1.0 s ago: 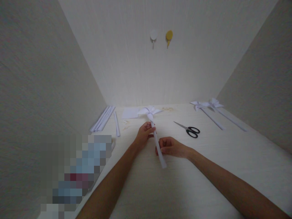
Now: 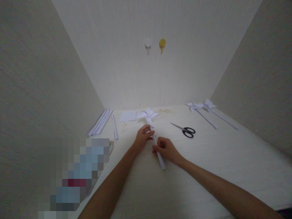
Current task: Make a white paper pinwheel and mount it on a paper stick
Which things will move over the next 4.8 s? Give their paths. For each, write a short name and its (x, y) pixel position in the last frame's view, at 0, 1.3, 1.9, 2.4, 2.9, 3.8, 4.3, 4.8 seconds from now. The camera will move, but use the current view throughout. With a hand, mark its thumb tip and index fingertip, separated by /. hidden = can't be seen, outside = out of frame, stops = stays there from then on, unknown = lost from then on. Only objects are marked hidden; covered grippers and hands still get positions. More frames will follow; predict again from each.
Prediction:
white paper pinwheel on a stick: (153, 134) (150, 131) (183, 112) (187, 115) (189, 117) stops
left hand: (155, 132)/(152, 129) (153, 128)/(147, 129) (151, 132)/(149, 129) (151, 132)/(149, 128) (153, 132)/(148, 127) (152, 134)/(149, 127) (154, 133)/(150, 127) (144, 127)/(144, 126)
right hand: (152, 147)/(160, 148) (154, 138)/(155, 138) (185, 117)/(186, 117) (191, 118)/(191, 118) (193, 120)/(193, 119) (192, 117)/(195, 119) (176, 124)/(176, 126) (170, 131)/(170, 134)

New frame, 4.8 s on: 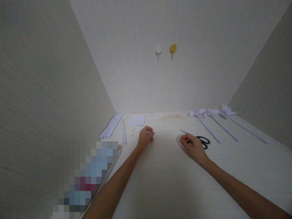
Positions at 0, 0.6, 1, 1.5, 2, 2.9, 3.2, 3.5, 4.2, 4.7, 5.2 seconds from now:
white square paper sheet: (137, 120) (137, 120) (139, 117) (138, 117) (139, 117) (143, 112) (164, 112) (172, 134) (167, 150) (167, 148) (171, 156)
left hand: (153, 132)/(153, 131) (143, 123)/(140, 124) (144, 123)/(140, 123) (143, 122)/(140, 122) (141, 121)/(140, 120) (142, 112)/(142, 113) (160, 112)/(159, 116) (165, 138)/(161, 141) (160, 137)/(159, 136) (163, 140)/(163, 143) (170, 147)/(172, 153)
right hand: (181, 139)/(182, 142) (182, 140)/(182, 143) (181, 140)/(181, 143) (181, 140)/(181, 143) (181, 140)/(181, 143) (181, 141)/(180, 143) (181, 140)/(182, 129) (186, 142)/(178, 136) (178, 157)/(172, 157) (176, 153)/(174, 154) (174, 150)/(176, 154)

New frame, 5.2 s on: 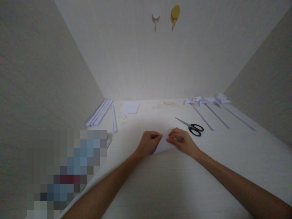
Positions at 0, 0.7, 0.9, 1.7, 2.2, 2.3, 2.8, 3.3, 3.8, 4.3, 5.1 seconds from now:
white square paper sheet: (163, 144) (166, 143) (166, 143) (166, 143) (166, 144) (166, 144) (167, 147) (169, 149) (169, 141) stops
left hand: (163, 136)/(164, 142) (166, 137)/(165, 142) (166, 137)/(165, 142) (166, 136)/(166, 141) (165, 136)/(165, 141) (165, 136)/(165, 142) (167, 139)/(165, 145) (170, 140)/(167, 144) (168, 146)/(168, 136) (174, 157)/(174, 140) (183, 171)/(179, 146)
right hand: (167, 139)/(169, 143) (167, 137)/(171, 142) (168, 137)/(172, 143) (168, 136)/(171, 143) (168, 137)/(171, 143) (167, 138)/(171, 142) (170, 135)/(172, 138) (167, 138)/(170, 142) (164, 128)/(165, 131) (165, 129)/(165, 131) (165, 130)/(163, 124)

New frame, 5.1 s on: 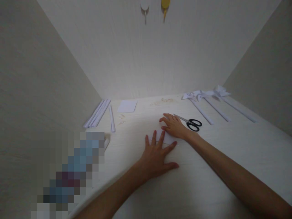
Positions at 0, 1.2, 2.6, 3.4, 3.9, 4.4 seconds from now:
white square paper sheet: (167, 139) (156, 134) (160, 136) (163, 137) (163, 138) (162, 140)
left hand: (180, 167)/(177, 142) (160, 141)/(154, 126) (162, 151)/(165, 141) (160, 147)/(163, 138) stops
right hand: (163, 127)/(160, 122) (155, 138)/(151, 126) (169, 139)/(161, 134) (169, 136)/(163, 128) (170, 141)/(163, 133) (174, 160)/(170, 155)

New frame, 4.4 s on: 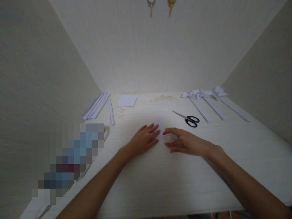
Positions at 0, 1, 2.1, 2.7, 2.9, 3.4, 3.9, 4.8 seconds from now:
white square paper sheet: (161, 134) (160, 134) (162, 133) (158, 128) (157, 130) (153, 129) (157, 127) (156, 129)
left hand: (158, 140)/(161, 132) (157, 142)/(160, 135) (158, 142)/(161, 134) (157, 140)/(159, 130) (155, 137)/(156, 126) (147, 123)/(147, 119) (148, 124)/(148, 121) (152, 129)/(147, 115)
right hand: (171, 152)/(167, 149) (169, 148)/(162, 143) (165, 123)/(163, 116) (160, 135)/(159, 121) (159, 142)/(158, 123) (159, 139)/(156, 129) (164, 129)/(159, 128) (161, 128)/(161, 127)

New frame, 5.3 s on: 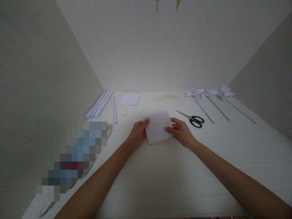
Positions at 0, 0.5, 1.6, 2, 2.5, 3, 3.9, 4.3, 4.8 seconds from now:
white square paper sheet: (158, 127) (153, 125) (158, 139) (158, 138) (161, 138) (165, 139) stops
left hand: (151, 119)/(152, 123) (145, 116)/(145, 119) (161, 133)/(159, 141) (159, 127)/(155, 137) (164, 135)/(155, 139) (165, 137)/(156, 141) (165, 136)/(152, 139) stops
right hand: (165, 128)/(164, 123) (173, 127)/(165, 123) (161, 136)/(162, 137) (161, 132)/(166, 134) (162, 132)/(166, 133) (163, 131)/(164, 133) stops

